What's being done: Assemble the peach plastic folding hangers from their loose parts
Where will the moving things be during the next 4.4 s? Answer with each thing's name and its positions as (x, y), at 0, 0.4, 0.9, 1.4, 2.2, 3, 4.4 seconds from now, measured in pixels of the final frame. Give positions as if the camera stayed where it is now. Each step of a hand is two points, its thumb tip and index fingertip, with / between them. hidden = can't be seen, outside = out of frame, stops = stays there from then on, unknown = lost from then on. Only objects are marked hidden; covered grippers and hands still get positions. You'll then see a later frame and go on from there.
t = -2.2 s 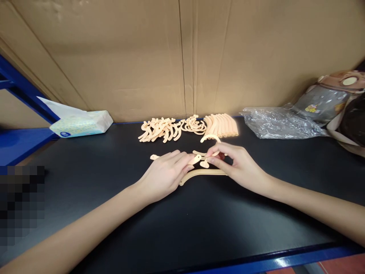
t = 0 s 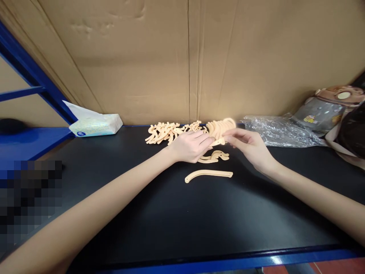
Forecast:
peach plastic hanger hook: (229, 128) (216, 148) (217, 145) (218, 146) (217, 149) (189, 134) (194, 151)
long peach hanger arm: (194, 140) (181, 165) (179, 162) (180, 162) (179, 163) (178, 160) (173, 182)
left hand: (211, 146)/(209, 142) (197, 170)/(197, 165) (193, 167)/(194, 166) (193, 168)/(194, 167) (192, 168)/(193, 168) (190, 156)/(189, 156) (195, 161)/(200, 163)
right hand: (223, 138)/(223, 139) (209, 158)/(208, 160) (207, 158)/(207, 163) (208, 159)/(206, 163) (206, 161)/(206, 167) (207, 171)/(199, 165) (203, 177)/(205, 174)

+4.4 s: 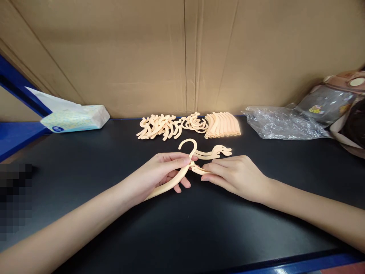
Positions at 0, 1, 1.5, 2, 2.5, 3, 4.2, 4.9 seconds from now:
peach plastic hanger hook: (193, 147) (194, 150) (195, 150) (198, 149) (200, 149) (202, 150) (204, 147) (208, 149)
long peach hanger arm: (168, 185) (166, 192) (166, 192) (168, 191) (170, 190) (171, 191) (164, 167) (195, 187)
long peach hanger arm: (212, 174) (213, 173) (213, 176) (214, 180) (215, 181) (216, 179) (213, 147) (213, 146)
left hand: (195, 159)/(200, 161) (197, 167)/(201, 165) (197, 169)/(200, 169) (199, 171)/(204, 169) (198, 169)/(205, 172) (200, 169)/(207, 172) (195, 171)/(180, 176) (201, 191)/(201, 183)
right hand: (204, 177)/(206, 173) (203, 175)/(210, 173) (203, 179)/(210, 177) (203, 182)/(214, 183) (203, 182)/(218, 185) (204, 180)/(220, 184) (214, 163)/(213, 164) (215, 156)/(213, 157)

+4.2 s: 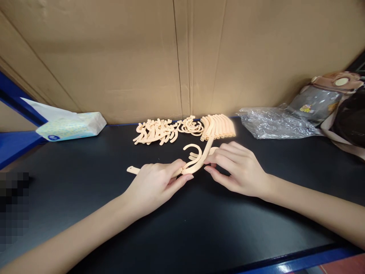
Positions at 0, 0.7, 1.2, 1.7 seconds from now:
peach plastic hanger hook: (198, 151) (202, 152) (210, 165) (209, 168)
long peach hanger arm: (160, 172) (191, 190) (224, 198) (223, 196)
long peach hanger arm: (206, 151) (207, 150) (210, 159) (209, 161)
left hand: (190, 175)/(176, 180) (197, 194)/(197, 186) (191, 183)/(194, 180) (204, 214)/(211, 207)
right hand: (208, 166)/(207, 167) (209, 159)/(208, 160) (216, 157)/(215, 161) (214, 161)/(209, 162)

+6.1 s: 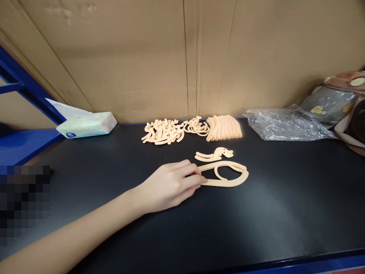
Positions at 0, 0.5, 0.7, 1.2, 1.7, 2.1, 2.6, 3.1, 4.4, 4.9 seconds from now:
peach plastic hanger hook: (218, 169) (218, 168) (218, 169) (220, 169) (221, 169) (223, 169) (222, 156) (225, 150) (225, 151) (224, 153)
long peach hanger arm: (224, 183) (224, 183) (224, 184) (222, 183) (224, 186) (225, 187) (226, 178) (228, 170) (228, 172) (227, 176)
long peach hanger arm: (220, 164) (221, 164) (221, 164) (218, 164) (219, 165) (222, 163) (222, 153) (228, 144) (230, 144) (228, 146)
small peach hanger end piece: (210, 159) (210, 159) (210, 159) (209, 159) (203, 165) (201, 166) (196, 150) (194, 151) (195, 173) (195, 180)
left hand: (198, 185)/(205, 183) (199, 185)/(205, 184) (199, 186)/(206, 184) (193, 170)/(205, 166) (195, 168)/(197, 163) (192, 169)/(191, 171) (183, 157)/(185, 159) (179, 160)/(185, 154) (198, 175)/(191, 181) (196, 180)/(199, 185)

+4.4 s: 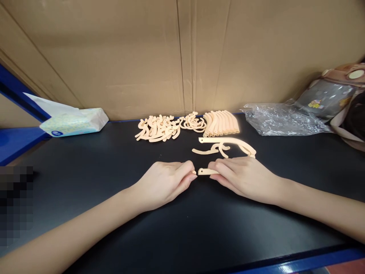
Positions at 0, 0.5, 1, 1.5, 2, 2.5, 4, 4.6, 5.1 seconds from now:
peach plastic hanger hook: (221, 148) (221, 150) (221, 149) (220, 150) (219, 152) (217, 155) (215, 155) (218, 149) (210, 159)
long peach hanger arm: (225, 170) (224, 174) (225, 174) (224, 177) (222, 178) (222, 179) (220, 180) (223, 177) (212, 175)
long peach hanger arm: (227, 140) (225, 143) (225, 142) (224, 144) (223, 145) (220, 150) (219, 149) (223, 140) (210, 151)
small peach hanger end piece: (190, 172) (191, 180) (190, 173) (191, 180) (191, 182) (192, 186) (188, 187) (190, 181) (188, 175)
left hand: (193, 174)/(186, 181) (192, 179)/(195, 184) (198, 177)/(184, 181) (204, 189)/(187, 186) (202, 184)/(187, 189) (200, 185)/(184, 188) (200, 188)/(185, 189) (198, 182)/(193, 188) (189, 179)/(186, 182)
right hand: (213, 175)/(212, 172) (213, 179)/(210, 175) (214, 180)/(210, 176) (213, 184)/(204, 172) (212, 186)/(203, 174) (212, 186)/(205, 181) (210, 186)/(206, 180) (215, 189)/(205, 179) (220, 160)/(216, 160)

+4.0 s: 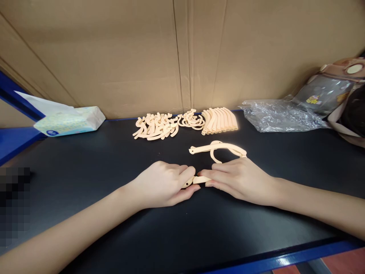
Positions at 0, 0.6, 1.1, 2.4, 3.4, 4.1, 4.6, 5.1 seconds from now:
peach plastic hanger hook: (213, 152) (216, 146) (208, 156) (210, 144) (208, 149) (211, 142) stops
long peach hanger arm: (218, 177) (221, 174) (211, 172) (207, 172) (208, 180) stops
long peach hanger arm: (217, 146) (221, 137) (208, 148) (217, 138) (212, 143) (218, 138) stops
small peach hanger end piece: (186, 184) (188, 179) (187, 173) (188, 150) (193, 158) (197, 164) (200, 172) (204, 174)
left hand: (198, 185)/(183, 187) (196, 179)/(192, 185) (187, 176)/(184, 180) (176, 160)/(188, 165) (194, 179)/(188, 171) (196, 186)/(190, 173) (193, 185)/(192, 182) (191, 181)/(195, 183)
right hand: (208, 182)/(204, 177) (213, 186)/(204, 176) (218, 156)/(214, 157) (220, 153)/(214, 150) (223, 156)/(215, 158) (221, 151)/(216, 151) (219, 152)/(216, 152) (218, 153)/(217, 154)

